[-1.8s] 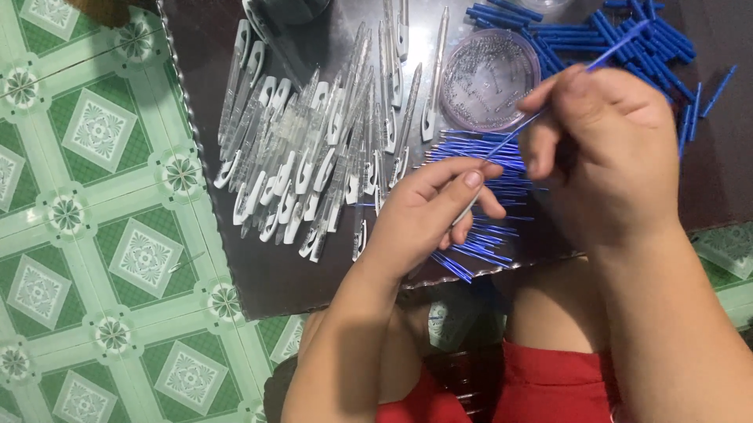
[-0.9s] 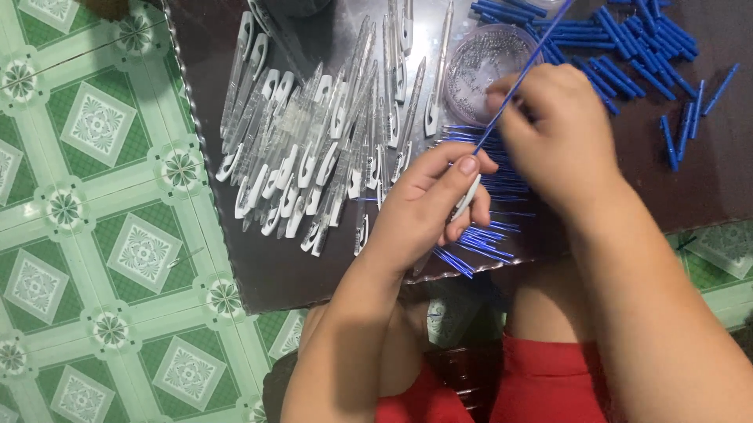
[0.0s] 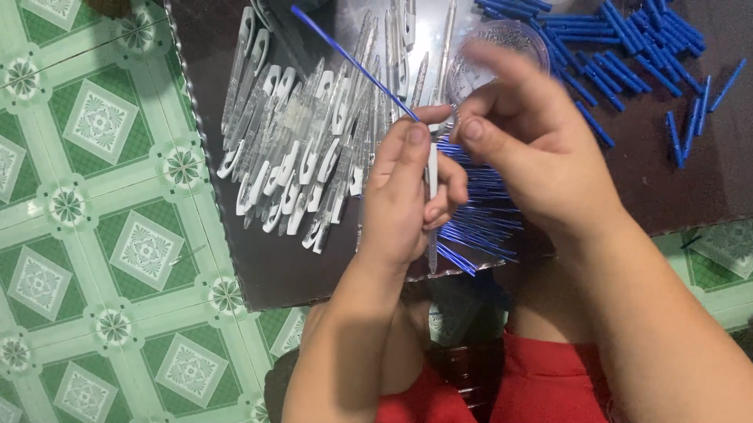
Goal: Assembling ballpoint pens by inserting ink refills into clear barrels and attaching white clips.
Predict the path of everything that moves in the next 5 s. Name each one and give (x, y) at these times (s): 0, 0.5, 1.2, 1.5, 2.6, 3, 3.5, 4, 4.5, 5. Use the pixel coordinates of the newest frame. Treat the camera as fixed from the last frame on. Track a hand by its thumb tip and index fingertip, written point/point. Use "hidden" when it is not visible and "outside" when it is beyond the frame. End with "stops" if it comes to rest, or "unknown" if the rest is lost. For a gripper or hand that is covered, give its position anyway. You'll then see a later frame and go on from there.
clear pen barrel with white clip: (432, 206) (432, 205) (429, 201) (430, 203) (449, 214) (450, 207) (457, 213) (457, 208) (463, 194) (463, 207)
thin blue ink refill: (356, 65) (352, 78) (384, 59) (397, 61) (531, 78) (534, 83) (486, 129) (463, 191) (464, 208) (455, 223)
small metal spring: (453, 121) (444, 128) (442, 131) (441, 138) (477, 150) (468, 148) hidden hidden hidden hidden
left hand: (420, 129)/(449, 113) (418, 131)/(439, 126) (416, 132)/(439, 134) (425, 136)/(446, 139) (464, 157)/(475, 169) (456, 154)/(470, 160) (450, 157)/(482, 160) (454, 172)/(476, 142) (463, 152)/(476, 115) (488, 171)/(510, 142)
right hand: (466, 129)/(469, 51) (443, 134)/(454, 118) (451, 129)/(456, 116) (452, 130)/(455, 119) (497, 113)/(497, 97) (489, 123)/(490, 115) (469, 189)/(477, 204) (498, 174)/(472, 148) (587, 99)/(591, 86) (584, 90)/(574, 76)

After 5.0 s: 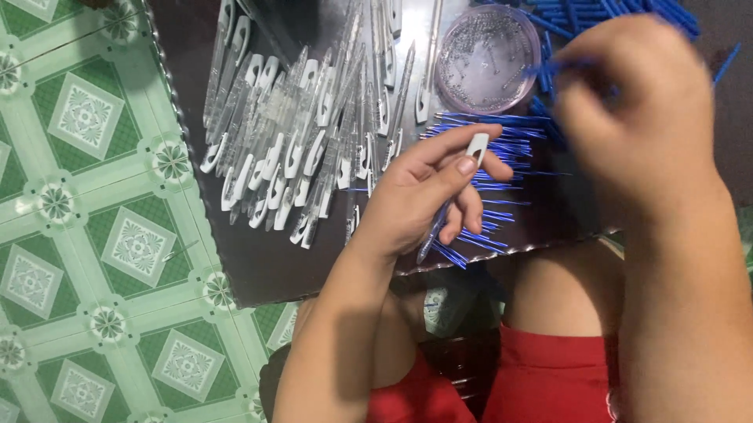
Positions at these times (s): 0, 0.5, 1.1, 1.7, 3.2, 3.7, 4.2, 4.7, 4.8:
blue plastic pen plunger: (559, 67) (499, 125) (482, 152) (491, 128) hidden hidden hidden hidden hidden
left hand: (474, 161)/(498, 131) (466, 164)/(498, 141) (468, 164)/(476, 155) (467, 156)/(462, 155) (510, 220)/(527, 210) (506, 224)/(499, 241) (507, 228)/(495, 239) (487, 301)/(506, 326) (480, 312)/(504, 337)
right hand: (573, 77)/(562, 63) (555, 134)/(514, 107) (494, 112)/(489, 106) (500, 131)/(486, 112) unknown

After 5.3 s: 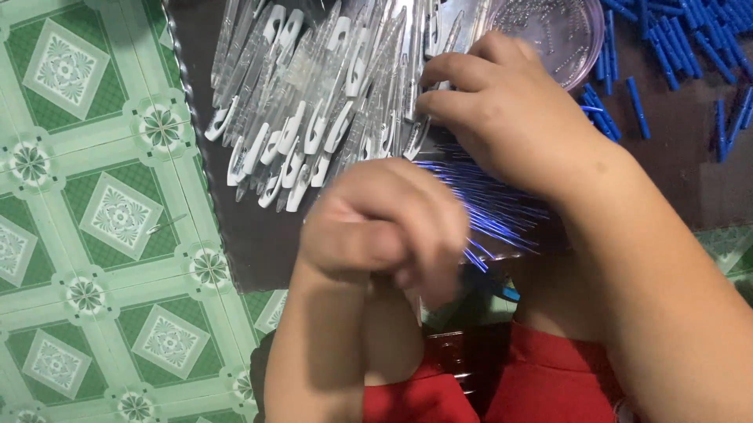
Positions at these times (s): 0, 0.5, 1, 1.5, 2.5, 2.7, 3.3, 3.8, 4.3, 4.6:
clear pen barrel with white clip: (433, 94) (436, 96) (412, 141) (408, 158) (443, 178) (449, 185) (442, 173) (435, 168) (426, 171) (429, 169)
small metal spring: hidden hidden hidden hidden hidden (500, 89) (484, 102) (465, 93) (452, 94) (457, 93)
left hand: (404, 243)/(438, 284) (366, 120)/(382, 98) (401, 95)/(392, 41) (413, 95)/(426, 55) (477, 126)/(490, 95) (485, 131)/(492, 97) (470, 126)/(476, 92) (458, 118)/(471, 85) (443, 116)/(457, 87) (450, 115)/(464, 89)
right hand: (436, 114)/(424, 107) (435, 94)/(429, 89) (473, 148)/(453, 125) (552, 74)/(548, 49) (536, 54)/(541, 51) (495, 79)/(512, 72) (503, 108)/(492, 79) (480, 150)/(482, 152) (457, 145)/(474, 141) (579, 27)/(569, 23)

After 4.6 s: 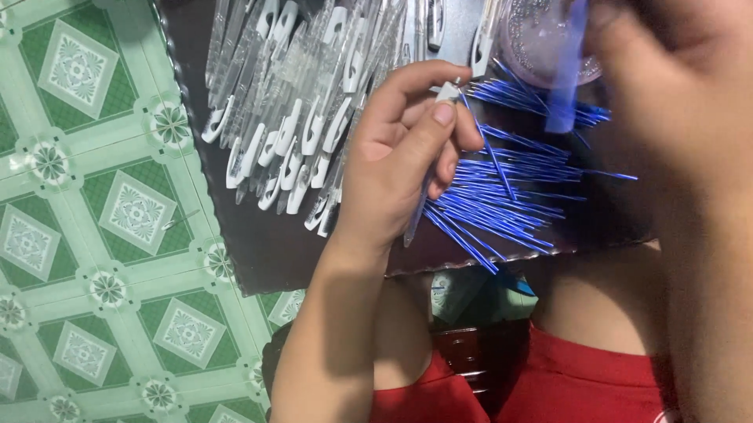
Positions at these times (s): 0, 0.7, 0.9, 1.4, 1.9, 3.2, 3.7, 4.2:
clear pen barrel with white clip: (427, 165) (442, 178) (446, 184) (455, 187) (443, 178) (471, 152) (490, 163) (480, 174)
small metal spring: (456, 81) (488, 108) hidden hidden hidden hidden hidden hidden
thin blue ink refill: (568, 65) (569, 45) (571, 47) (546, 55) (434, 205) hidden hidden hidden
blue plastic pen plunger: hidden hidden hidden hidden (583, 94) (544, 90) (525, 119) (509, 143)
left hand: (449, 106)/(464, 76) (480, 133)/(494, 101) (484, 140)/(498, 107) (489, 151)/(502, 119) (471, 128)/(487, 95) (515, 135)/(526, 106) (518, 147)/(523, 166) (493, 148)/(513, 153)
right hand: (595, 1)/outside (561, 40)/(582, 20) (538, 58)/(569, 41) (587, 114)/(571, 94) (595, 115)/(609, 94) (570, 77)/(568, 55) (524, 137)/(576, 160) (521, 130)/(501, 82)

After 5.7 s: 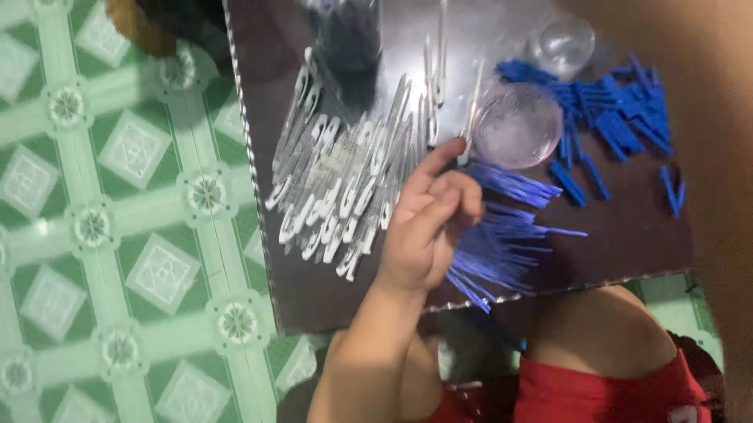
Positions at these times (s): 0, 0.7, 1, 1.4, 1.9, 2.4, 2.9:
clear pen barrel with white clip: hidden (386, 251) (395, 246) (415, 235) (406, 194) (438, 186) (462, 280)
thin blue ink refill: hidden (471, 218) (471, 218) (452, 200) (526, 180) (580, 137) (487, 204)
left hand: (454, 195)/(457, 145) (366, 229)/(376, 220) (410, 212)/(396, 211) (435, 208)/(433, 189) (371, 195)/(367, 185) (394, 187)/(385, 177) (477, 240)/(477, 189)
right hand: (583, 48)/outside (596, 208)/(598, 188) (527, 198)/(524, 188) (465, 209)/(475, 205) (504, 157)/(505, 125) (521, 172)/(497, 172) (505, 212)/(486, 222)

